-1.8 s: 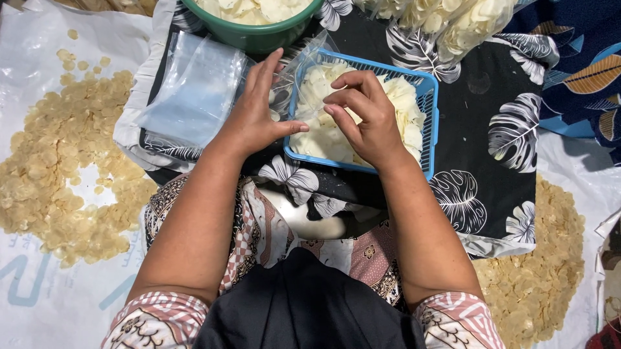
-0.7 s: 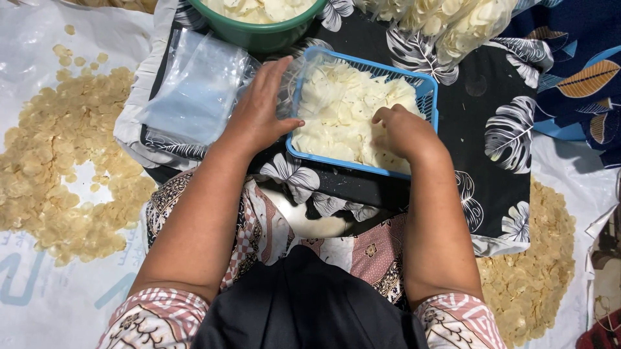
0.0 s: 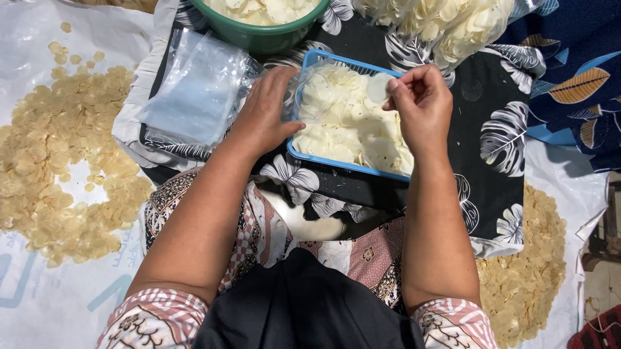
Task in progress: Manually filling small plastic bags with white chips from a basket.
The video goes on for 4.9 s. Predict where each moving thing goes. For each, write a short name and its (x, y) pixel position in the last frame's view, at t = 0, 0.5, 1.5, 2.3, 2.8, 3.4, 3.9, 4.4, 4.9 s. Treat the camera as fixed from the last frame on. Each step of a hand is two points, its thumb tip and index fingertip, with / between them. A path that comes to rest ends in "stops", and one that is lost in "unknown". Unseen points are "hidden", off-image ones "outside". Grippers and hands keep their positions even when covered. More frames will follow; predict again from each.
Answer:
left hand: (297, 129)/(295, 71) (296, 130)/(294, 66) (298, 129)/(292, 66) (300, 131)/(295, 69) (301, 132)/(294, 69) (301, 133)/(295, 70) (301, 133)/(296, 70) (301, 134)/(297, 72) (294, 127)/(284, 63)
right hand: (393, 81)/(401, 85) (383, 77)/(382, 75) (393, 135)/(397, 123) (373, 97)/(371, 85) (385, 124)/(381, 118) (368, 140)/(373, 126) (383, 98)/(386, 91) (365, 97)/(364, 87) (333, 141)/(333, 126)

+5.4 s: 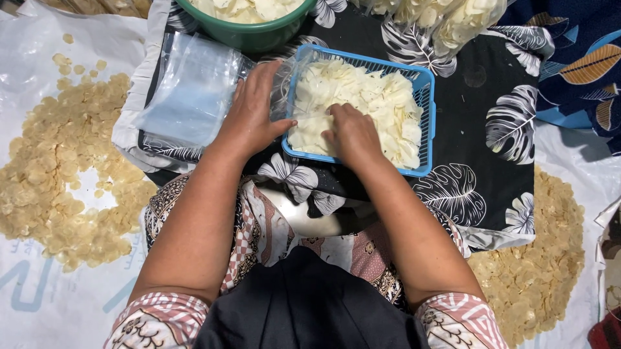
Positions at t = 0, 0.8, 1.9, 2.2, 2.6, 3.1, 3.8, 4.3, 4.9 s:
left hand: (289, 127)/(276, 63) (289, 128)/(278, 65) (290, 132)/(282, 68) stops
right hand: (328, 134)/(331, 115) (385, 102)/(384, 104) (365, 91)/(367, 86) (380, 99)/(377, 93) (359, 130)/(373, 114) (376, 118)/(375, 116) (352, 97)/(347, 86) (341, 147)/(345, 119) (377, 111)/(380, 110)

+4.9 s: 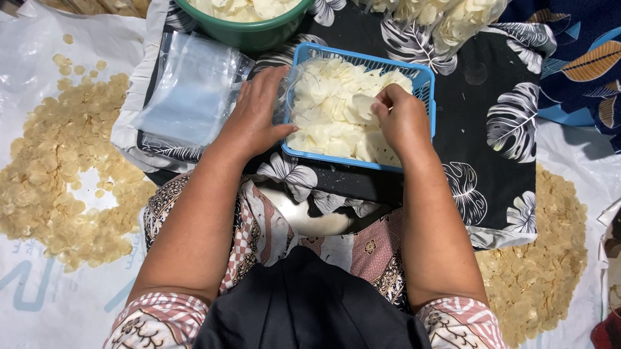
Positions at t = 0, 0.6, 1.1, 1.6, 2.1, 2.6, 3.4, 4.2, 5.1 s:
small clear plastic bag: (286, 91) (286, 92) (279, 90) (249, 70) (276, 80) (285, 89) (288, 92) stops
white chip: (365, 107) (377, 85) hidden hidden hidden hidden hidden hidden hidden
left hand: (290, 134)/(284, 69) (289, 134)/(285, 70) (287, 124)/(279, 63) (260, 97)/(220, 39) (281, 116)/(260, 55) (288, 128)/(280, 62) (290, 131)/(282, 63) (290, 133)/(284, 66) (289, 134)/(285, 68)
right hand: (377, 109)/(380, 108) (389, 84)/(394, 82) (374, 88)/(368, 82) (404, 78)/(398, 74) (368, 121)/(366, 113) (371, 104)/(372, 104) (374, 83)/(368, 72) (380, 111)/(378, 110) (385, 119)/(386, 115)

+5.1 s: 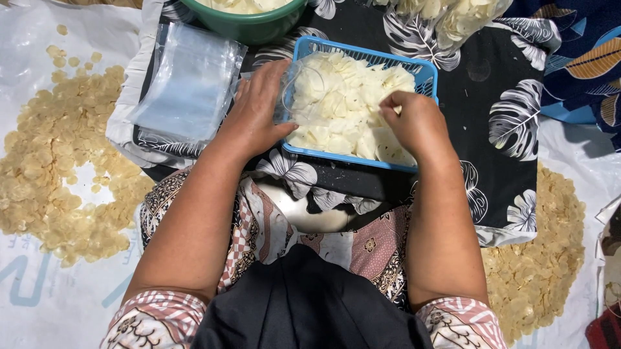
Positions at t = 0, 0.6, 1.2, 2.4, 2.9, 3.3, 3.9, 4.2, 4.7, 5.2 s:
right hand: (386, 115)/(387, 111) (387, 149)/(383, 126) (397, 99)/(395, 95) (382, 113)/(380, 107) (368, 122)/(370, 121) (377, 82)/(377, 84) (373, 129)/(379, 125) (366, 152)/(364, 144) (388, 106)/(397, 113) (367, 154)/(386, 149)

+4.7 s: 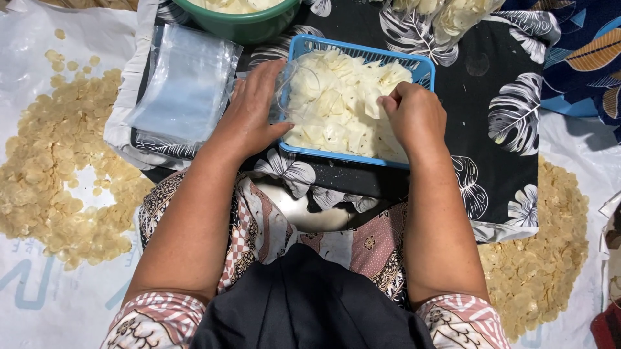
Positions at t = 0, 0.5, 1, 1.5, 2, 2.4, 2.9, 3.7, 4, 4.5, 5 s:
small clear plastic bag: (283, 87) (284, 88) (284, 88) (281, 90) (283, 90) (283, 89) (283, 90) (275, 78) (251, 75) (275, 78) (279, 83)
left hand: (285, 129)/(281, 62) (284, 130)/(281, 62) (284, 130)/(282, 62) (287, 129)/(282, 64) (283, 130)/(281, 64) (283, 132)/(282, 65) (284, 132)/(281, 64) (280, 118)/(266, 53) (263, 98)/(233, 46) (284, 116)/(261, 52) (283, 124)/(268, 55)
right hand: (385, 102)/(394, 109) (365, 151)/(384, 147) (398, 106)/(399, 95) (356, 92)/(356, 70) (397, 112)/(394, 109) (381, 118)/(382, 109) (388, 88)/(390, 88) (383, 76)/(377, 67) (402, 72)/(395, 64) (368, 145)/(359, 127) (377, 94)/(378, 96)

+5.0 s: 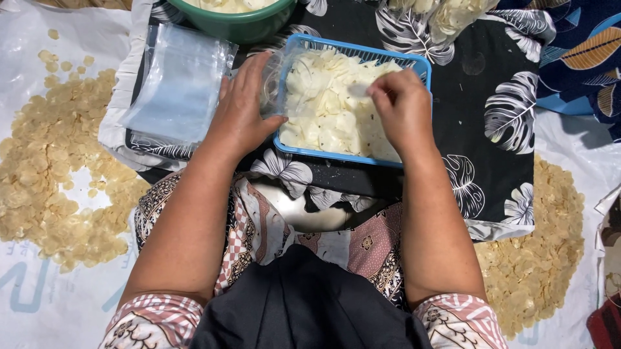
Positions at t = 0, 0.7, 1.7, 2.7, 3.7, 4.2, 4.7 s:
small clear plastic bag: (276, 81) (278, 86) (278, 88) (281, 89) (280, 88) (280, 89) (245, 64)
left hand: (280, 123)/(264, 53) (282, 128)/(273, 58) (283, 128)/(273, 60) (283, 130)/(278, 62) (283, 130)/(278, 63) (283, 128)/(275, 60) (261, 97)/(227, 41)
right hand: (374, 92)/(376, 94) (367, 82)/(359, 76) (384, 123)/(375, 119) (373, 104)/(370, 99) (383, 92)/(381, 89) (351, 89)/(349, 80) (395, 71)/(389, 68)

